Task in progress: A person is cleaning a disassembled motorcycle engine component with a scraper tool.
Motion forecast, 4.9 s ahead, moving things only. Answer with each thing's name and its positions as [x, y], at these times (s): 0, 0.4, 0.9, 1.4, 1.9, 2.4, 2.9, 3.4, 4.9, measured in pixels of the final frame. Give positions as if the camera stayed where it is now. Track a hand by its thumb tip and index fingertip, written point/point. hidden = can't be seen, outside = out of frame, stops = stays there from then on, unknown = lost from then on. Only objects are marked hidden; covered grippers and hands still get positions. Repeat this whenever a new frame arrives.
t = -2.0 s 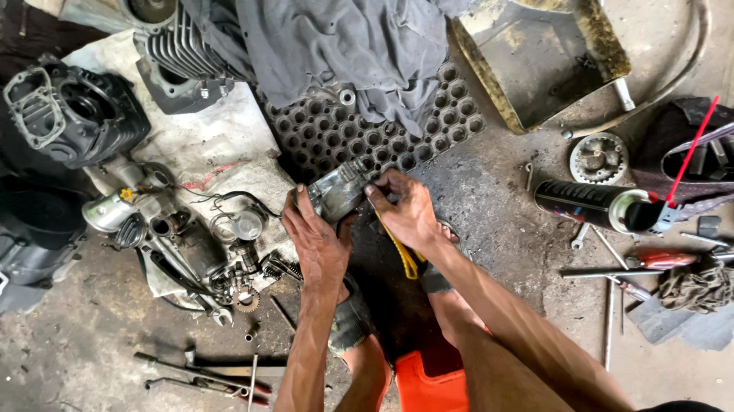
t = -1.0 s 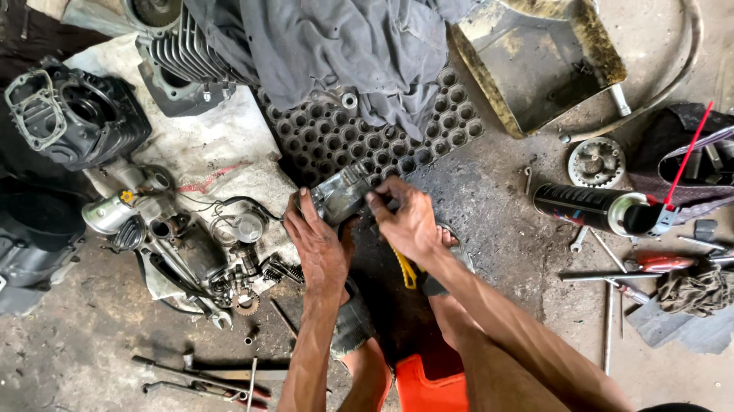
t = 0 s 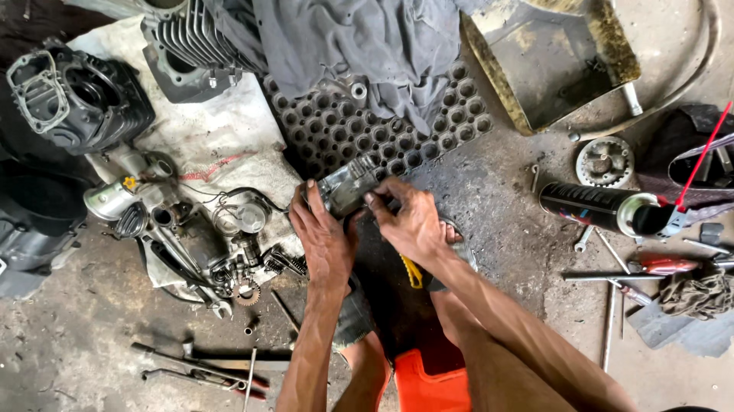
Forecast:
grimy grey metal engine cover: [347, 187] [349, 185] [349, 187] [348, 195] [339, 185] [343, 185] [345, 193] [349, 196] [360, 172]
yellow utility knife scraper: [407, 263] [409, 268] [409, 271] [412, 257] [398, 228] [401, 225] [401, 226] [405, 235] [428, 251]
left hand: [362, 210]/[310, 175] [364, 211]/[314, 178] [360, 212]/[314, 179] [363, 217]/[318, 184] [358, 206]/[299, 166] [361, 209]/[304, 171] [352, 216]/[313, 176] [358, 218]/[322, 184] [368, 203]/[325, 165]
right hand: [366, 200]/[368, 200] [362, 204]/[362, 204] [364, 206]/[364, 208] [375, 193]/[373, 196] [366, 171]/[366, 176] [372, 175]/[371, 175] [381, 173]/[377, 179] [380, 187]/[380, 191] [392, 171]/[394, 165]

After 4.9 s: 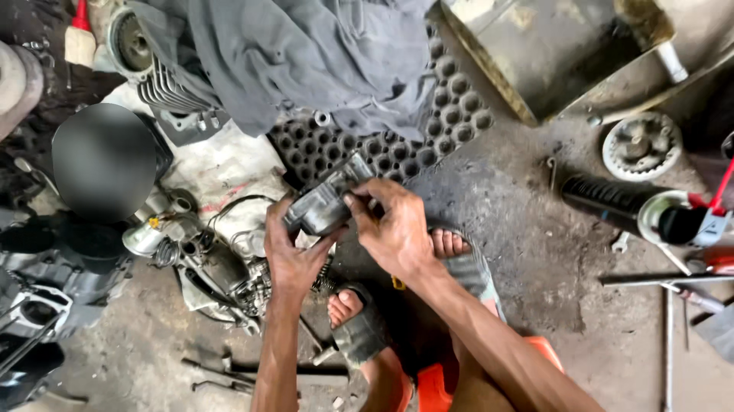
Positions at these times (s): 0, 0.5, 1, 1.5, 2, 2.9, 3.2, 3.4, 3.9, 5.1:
grimy grey metal engine cover: [328, 199] [298, 217] [280, 232] [261, 236] [262, 239] [272, 236] [272, 238] [276, 240] [271, 244] [250, 257]
yellow utility knife scraper: [396, 279] hidden hidden hidden hidden [294, 286] [315, 289] [358, 283] [353, 271] hidden
left hand: [341, 229]/[291, 198] [319, 245]/[278, 236] [305, 256]/[250, 243] [287, 260]/[231, 243] [290, 260]/[226, 250] [304, 263]/[246, 254] [308, 262]/[244, 256] [311, 275]/[254, 261] [306, 276]/[251, 263] [280, 280]/[239, 268]
right hand: [349, 199]/[352, 193] [288, 244]/[285, 245] [280, 264]/[275, 259] [268, 265]/[254, 261] [265, 264]/[257, 260] [269, 276]/[259, 271] [293, 272]/[286, 273] [287, 287]/[279, 284] [286, 287]/[282, 284] [274, 293]/[267, 288]

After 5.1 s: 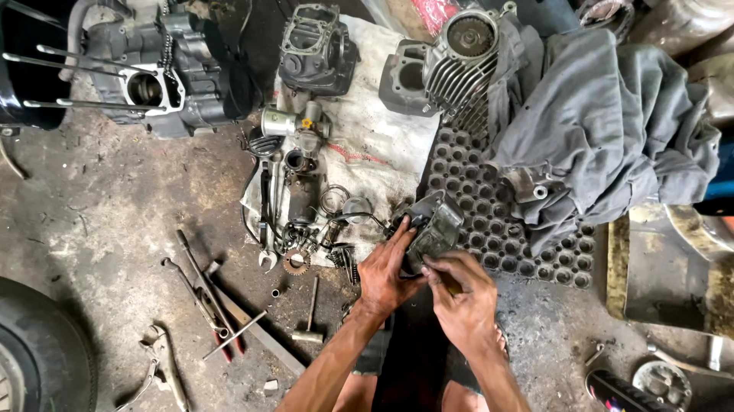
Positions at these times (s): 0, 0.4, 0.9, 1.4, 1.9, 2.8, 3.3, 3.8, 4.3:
yellow utility knife scraper: hidden hidden [494, 305] [491, 307] [492, 309] [496, 313] [501, 302] [505, 290] [500, 289]
right hand: [425, 272]/[426, 264] [426, 266]/[427, 257] [429, 261]/[425, 259] [427, 259]/[423, 257] [424, 263]/[422, 262] [435, 253]/[431, 250] [434, 253]/[433, 253] [444, 238]/[441, 245] [433, 239]/[432, 247]

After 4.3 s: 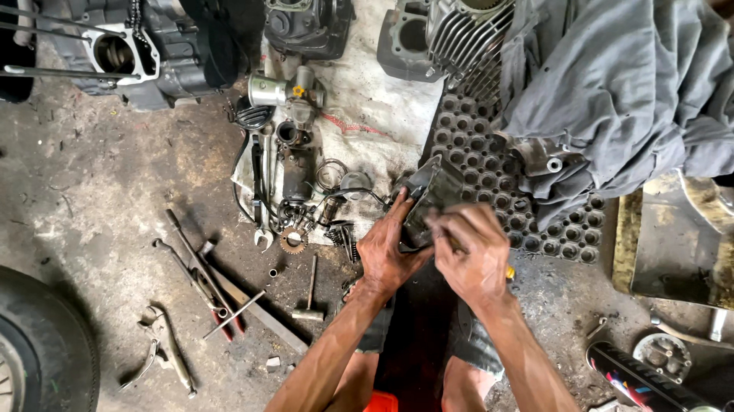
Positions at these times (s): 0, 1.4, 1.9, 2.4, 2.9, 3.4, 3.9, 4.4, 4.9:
yellow utility knife scraper: [508, 271] [461, 242] [510, 275] [469, 244] hidden hidden hidden hidden hidden
right hand: [436, 219]/[435, 227] [432, 225]/[429, 222] [441, 220]/[433, 217] [449, 219]/[445, 215] [449, 221]/[446, 215] [460, 210]/[456, 208] [453, 212]/[450, 211] [451, 209]/[451, 207] [452, 212]/[451, 214]

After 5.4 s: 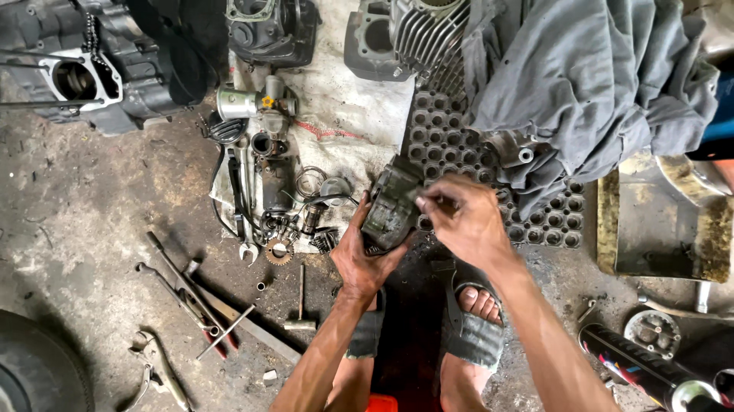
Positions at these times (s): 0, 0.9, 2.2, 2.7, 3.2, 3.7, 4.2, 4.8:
grimy grey metal engine cover: [392, 206] [389, 207] [383, 214] [383, 215] [381, 212] [384, 208] [385, 201] [387, 190]
yellow utility knife scraper: hidden hidden [422, 206] [430, 212] [428, 216] [431, 217] [428, 231] [488, 235]
left hand: [414, 236]/[371, 207] [411, 237]/[368, 213] [401, 244]/[360, 224] [404, 246]/[359, 225] [403, 244]/[360, 223] [403, 242]/[366, 222] [408, 235]/[363, 211] [409, 224]/[366, 197]
right hand: [424, 203]/[422, 201] [421, 210]/[422, 207] [397, 204]/[401, 199] [401, 201]/[404, 200] [397, 212]/[406, 215] [405, 212]/[410, 217] [397, 220]/[400, 219] [408, 214]/[412, 220]

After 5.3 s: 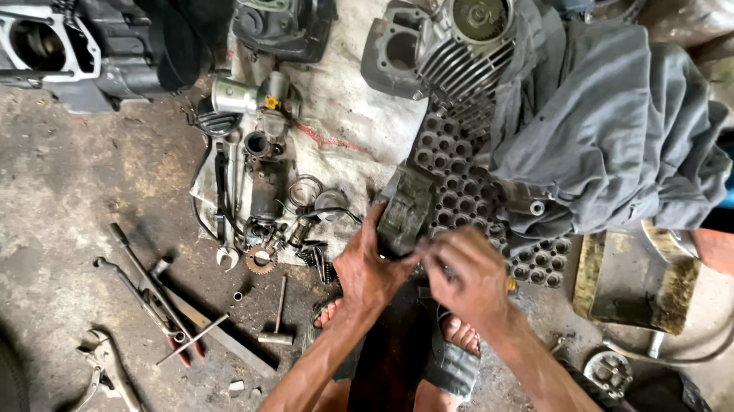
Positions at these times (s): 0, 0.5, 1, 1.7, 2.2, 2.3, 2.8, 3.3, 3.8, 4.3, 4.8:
grimy grey metal engine cover: [405, 212] [408, 208] [406, 209] [398, 223] [415, 265] stops
yellow utility knife scraper: [508, 284] [508, 283] [452, 253] [521, 307] [499, 259] [511, 253] [512, 259] [486, 253] [507, 243] [509, 239] [504, 247]
left hand: [425, 241]/[386, 207] [420, 245]/[387, 201] [423, 240]/[385, 202] [412, 259]/[404, 213] [401, 292]/[407, 247] [395, 284]/[406, 243] [417, 289]/[410, 241] [421, 295]/[406, 241] stops
right hand: [425, 251]/[431, 262] [419, 254]/[418, 258] [424, 234]/[424, 236] [509, 245]/[507, 236] [468, 245]/[463, 238] [469, 245]/[463, 242] [467, 246]/[462, 243] [452, 246]/[451, 249] [448, 240]/[451, 242] [451, 238]/[450, 238] [454, 249]/[453, 248]

